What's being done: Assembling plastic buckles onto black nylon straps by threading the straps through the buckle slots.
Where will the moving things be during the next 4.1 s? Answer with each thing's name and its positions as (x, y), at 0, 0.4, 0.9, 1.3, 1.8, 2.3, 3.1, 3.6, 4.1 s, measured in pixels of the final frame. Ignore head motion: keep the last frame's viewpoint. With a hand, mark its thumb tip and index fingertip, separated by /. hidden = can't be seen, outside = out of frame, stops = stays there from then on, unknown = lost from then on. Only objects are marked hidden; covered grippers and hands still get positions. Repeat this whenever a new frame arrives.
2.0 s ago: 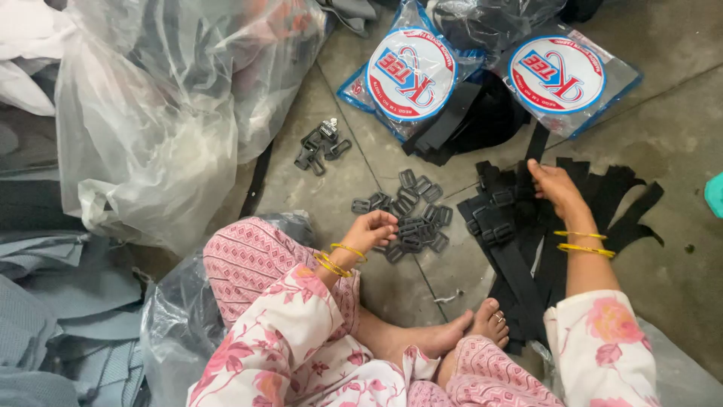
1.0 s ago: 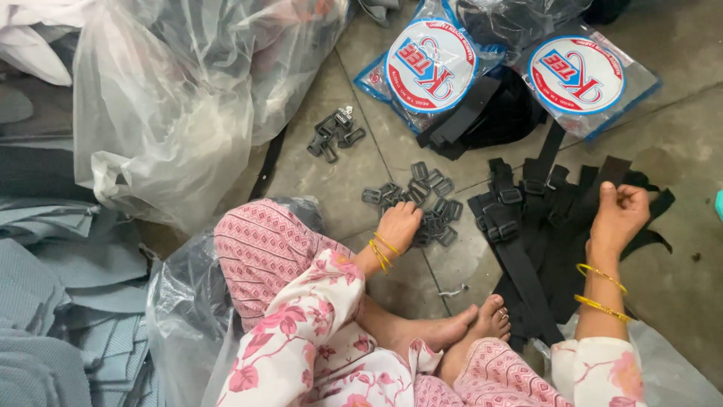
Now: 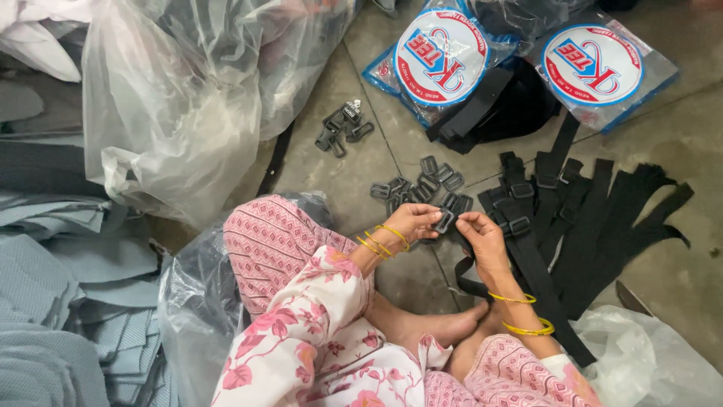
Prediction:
black nylon strap: (464, 267) (461, 267) (446, 268) (450, 252) (461, 252) (449, 244) (482, 233) (520, 259) (520, 259)
black plastic slider buckle: (445, 220) (446, 227) (435, 230) (440, 238) (450, 230) (444, 224) (470, 213) (498, 208) (498, 208)
left hand: (436, 213)/(443, 214) (442, 221)/(447, 222) (435, 219)/(438, 221) (443, 227)/(443, 230) (442, 226)/(446, 224) (438, 228)/(446, 224) (451, 192)/(456, 186) (470, 184)/(474, 171) (421, 212)/(425, 206)
right hand: (460, 224)/(461, 221) (455, 228)/(455, 225) (443, 232)/(441, 223) (447, 233)/(447, 229) (460, 227)/(467, 223) (446, 227)/(453, 226) (478, 251)/(497, 222) (567, 277)/(576, 269) (584, 223)/(597, 227)

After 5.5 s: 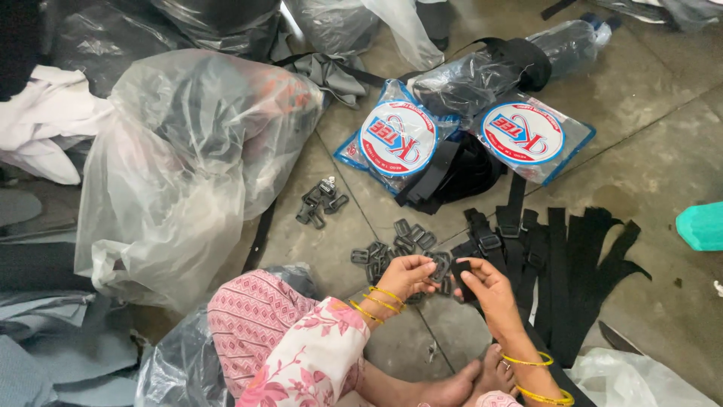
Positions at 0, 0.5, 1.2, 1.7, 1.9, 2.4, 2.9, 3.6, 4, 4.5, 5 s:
black nylon strap: (463, 277) (442, 313) (443, 327) (447, 327) (450, 324) (449, 323) (441, 290) (460, 284) (497, 314) (497, 314) hidden
black plastic slider buckle: (439, 267) (445, 277) (438, 286) (432, 290) (438, 283) (437, 289) (435, 276) (439, 260) (467, 261) (467, 261) hidden
left hand: (430, 264)/(436, 265) (439, 270)/(443, 274) (432, 274)/(434, 278) (432, 286)/(431, 286) (430, 284)/(436, 282) (434, 286)/(437, 279) (429, 283)/(429, 261) (408, 229)/(411, 228) (421, 222)/(425, 206) (394, 278)/(397, 268) (414, 275)/(429, 281)
right hand: (465, 274)/(459, 265) (454, 277)/(455, 275) (441, 290)/(441, 279) (437, 287)/(437, 284) (444, 283)/(448, 278) (442, 284)/(449, 283) (423, 301)/(435, 267) (479, 329)/(477, 285) (540, 319)/(536, 308) (531, 300)/(536, 292) (426, 303)/(423, 281)

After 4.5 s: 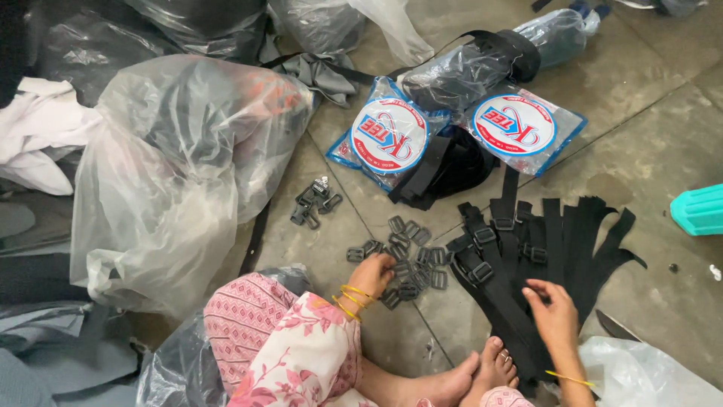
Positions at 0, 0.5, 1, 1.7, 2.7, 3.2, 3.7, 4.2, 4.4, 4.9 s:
bundle of black straps with buckles: hidden (417, 291) (404, 309) (407, 307) (399, 295) (411, 297) (412, 292) (411, 292) (408, 289) (401, 292)
left hand: (390, 274)/(392, 264) (408, 271)/(425, 275) (400, 267)/(413, 278) (396, 268)/(408, 274) (382, 253)/(403, 263) (395, 247)/(411, 257) (400, 245)/(408, 245) (391, 243)/(403, 247) (388, 240)/(399, 245) (402, 257)/(397, 254)
right hand: (527, 290)/(533, 282) (423, 298)/(419, 276) (469, 281)/(480, 258) (466, 280)/(476, 258) (472, 243)/(478, 229) (413, 275)/(411, 261) (415, 281)/(413, 257) (420, 274)/(413, 265) (405, 288)/(408, 265) (405, 284)/(406, 268)

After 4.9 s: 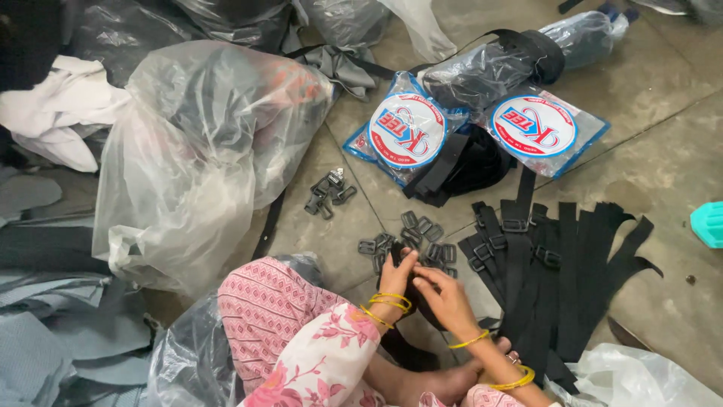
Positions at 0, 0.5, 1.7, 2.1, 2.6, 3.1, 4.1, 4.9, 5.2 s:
bundle of black straps with buckles: (413, 288) (416, 280) (444, 272) (442, 268) (438, 269) (432, 267) (385, 273) (402, 275) (403, 274)
left hand: (416, 253)/(411, 250) (432, 262)/(425, 250) (457, 255)/(452, 245) (445, 249)/(448, 244) (438, 248)/(441, 243) (444, 259)/(444, 240) (396, 258)/(398, 246) (420, 273)/(421, 260) (422, 275)/(422, 263)
right hand: (419, 280)/(420, 264) (504, 238)/(518, 222) (477, 258)/(486, 240) (460, 264)/(464, 245) (464, 266)/(468, 254) (449, 273)/(453, 256) (517, 255)/(532, 245) (490, 249)/(499, 242) (468, 266)/(463, 257)

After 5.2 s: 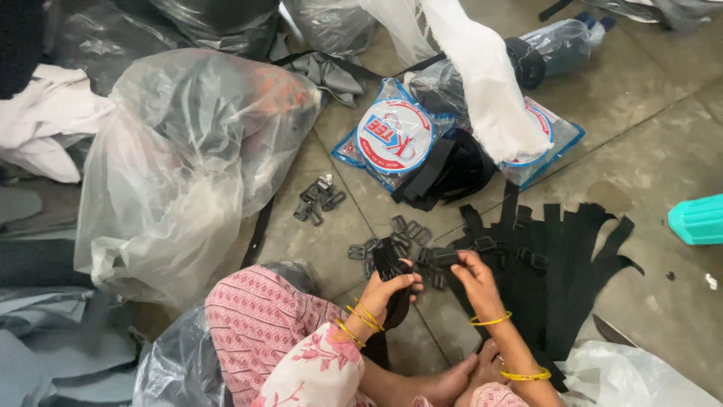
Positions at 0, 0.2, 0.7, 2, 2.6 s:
bundle of black straps with buckles: (391, 277) (392, 281) (408, 292) (403, 315) (400, 314)
black rectangular plastic buckle: hidden hidden hidden (295, 203) (371, 226)
left hand: (410, 277)/(409, 265) (409, 277)/(410, 265) (412, 279)/(412, 275) (295, 205)/(288, 197) (281, 207)/(278, 204)
right hand: (455, 267)/(450, 258) (429, 285)/(419, 265) (412, 307)/(423, 269) (458, 285)/(456, 272) (460, 286)/(457, 276)

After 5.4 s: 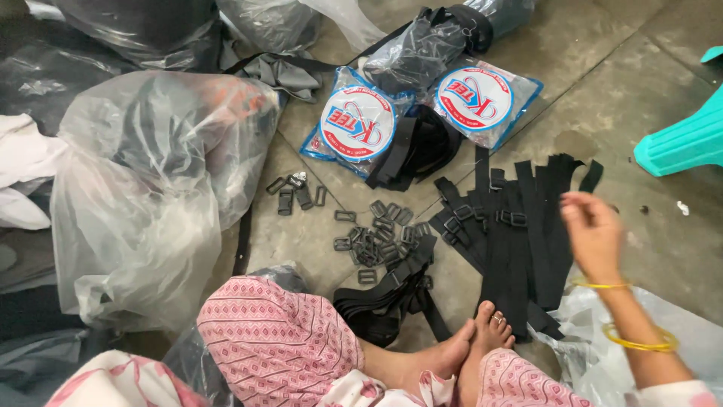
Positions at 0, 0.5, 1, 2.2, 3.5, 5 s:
bundle of black straps with buckles: (384, 296) (378, 295) (392, 296) (389, 289) (392, 283) (389, 281)
right hand: (569, 208)/(569, 199) (418, 282)/(404, 265) (416, 266)/(410, 264) (406, 258)/(402, 248) (412, 254)/(405, 248) (397, 252)/(393, 250)

